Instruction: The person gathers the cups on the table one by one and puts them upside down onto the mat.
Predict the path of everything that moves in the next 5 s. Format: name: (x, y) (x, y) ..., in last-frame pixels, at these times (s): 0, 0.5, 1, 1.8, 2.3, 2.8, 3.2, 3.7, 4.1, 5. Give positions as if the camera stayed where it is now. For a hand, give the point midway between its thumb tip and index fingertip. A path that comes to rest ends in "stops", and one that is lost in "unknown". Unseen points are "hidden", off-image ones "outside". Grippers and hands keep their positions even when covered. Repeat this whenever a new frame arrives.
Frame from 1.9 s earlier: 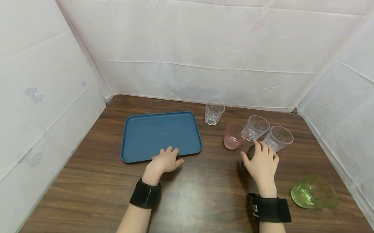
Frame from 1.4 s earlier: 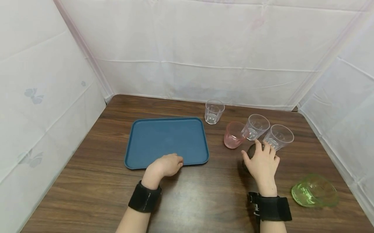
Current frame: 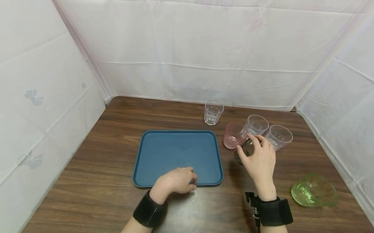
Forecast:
dark gray glass cup: (247, 151) (240, 148) (235, 146) (211, 137) (206, 135) (205, 134) (202, 133) (200, 134) (199, 135) (198, 135)
left hand: (191, 190) (192, 183) (188, 154) (186, 120) (191, 123) (191, 122) (187, 119) (186, 120) stops
right hand: (240, 141) (237, 137) (233, 135) (212, 124) (208, 122) (211, 122) (210, 121) (208, 122) stops

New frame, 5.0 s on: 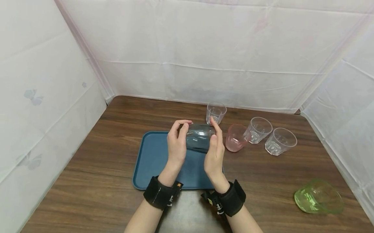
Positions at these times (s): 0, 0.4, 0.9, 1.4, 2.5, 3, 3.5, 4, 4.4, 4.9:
dark gray glass cup: (199, 138) (197, 138) (194, 138) (192, 139) (191, 139) (190, 140) (188, 140) (188, 140) (187, 140) (185, 140)
left hand: (184, 123) (184, 123) (182, 123) (180, 123) (181, 123) (183, 125) (185, 127) (187, 128) (189, 130) (189, 131)
right hand: (208, 127) (206, 129) (203, 130) (201, 134) (200, 133) (198, 134) (195, 135) (196, 136) stops

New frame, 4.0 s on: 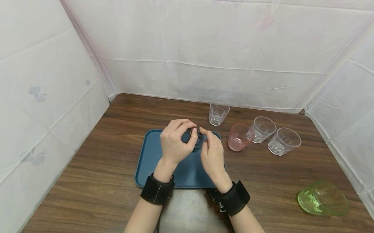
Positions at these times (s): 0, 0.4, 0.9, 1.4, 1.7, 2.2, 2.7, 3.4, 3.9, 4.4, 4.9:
dark gray glass cup: (191, 139) (189, 139) (187, 139) (187, 139) (184, 139) (182, 138) (177, 138) (173, 138) (171, 138) (169, 138) (168, 138)
left hand: (190, 127) (192, 129) (192, 130) (193, 130) (191, 129) (188, 129) (182, 126) (177, 126) (175, 126) (173, 126) (172, 126)
right hand: (199, 135) (198, 136) (198, 138) (200, 137) (204, 135) (212, 133) (218, 132) (227, 130) (234, 128) (242, 128) (247, 128)

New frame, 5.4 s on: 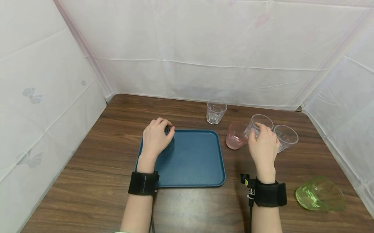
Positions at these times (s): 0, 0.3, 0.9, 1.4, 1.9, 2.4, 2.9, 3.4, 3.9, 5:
dark gray glass cup: (164, 138) (161, 139) (160, 140) (160, 141) (160, 141) (160, 141) (159, 141) (159, 141) (158, 141) (155, 141)
left hand: (167, 127) (164, 127) (163, 128) (163, 130) (163, 130) (164, 131) (164, 132) (163, 132) (162, 131) (159, 129)
right hand: (250, 127) (254, 127) (264, 129) (277, 131) (289, 135) (300, 140) (313, 148) (316, 151) (311, 157) (305, 177)

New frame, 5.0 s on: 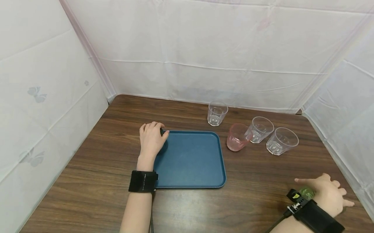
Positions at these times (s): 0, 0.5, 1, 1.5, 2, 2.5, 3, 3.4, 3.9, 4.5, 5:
green glass cup: (320, 197) (320, 197) (321, 197) (317, 194) (311, 186) (303, 172) (301, 170) (296, 165) (292, 161) (290, 158) (288, 155)
right hand: (306, 179) (310, 182) (311, 184) (308, 180) (307, 168) (306, 157) (306, 153) (305, 149) (302, 146) (302, 145) (302, 142)

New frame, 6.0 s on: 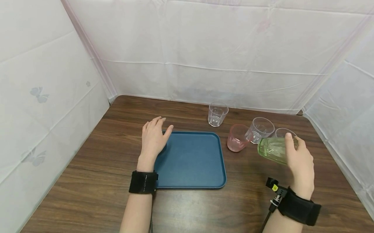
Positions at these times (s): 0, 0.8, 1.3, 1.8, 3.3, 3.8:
green glass cup: (278, 150) (270, 146) (266, 144) (262, 142) (252, 141) (247, 140)
left hand: (164, 122) (168, 122) (170, 121) (174, 123) (183, 124) (188, 126)
right hand: (291, 137) (282, 131) (280, 129) (275, 127) (264, 125) (258, 124)

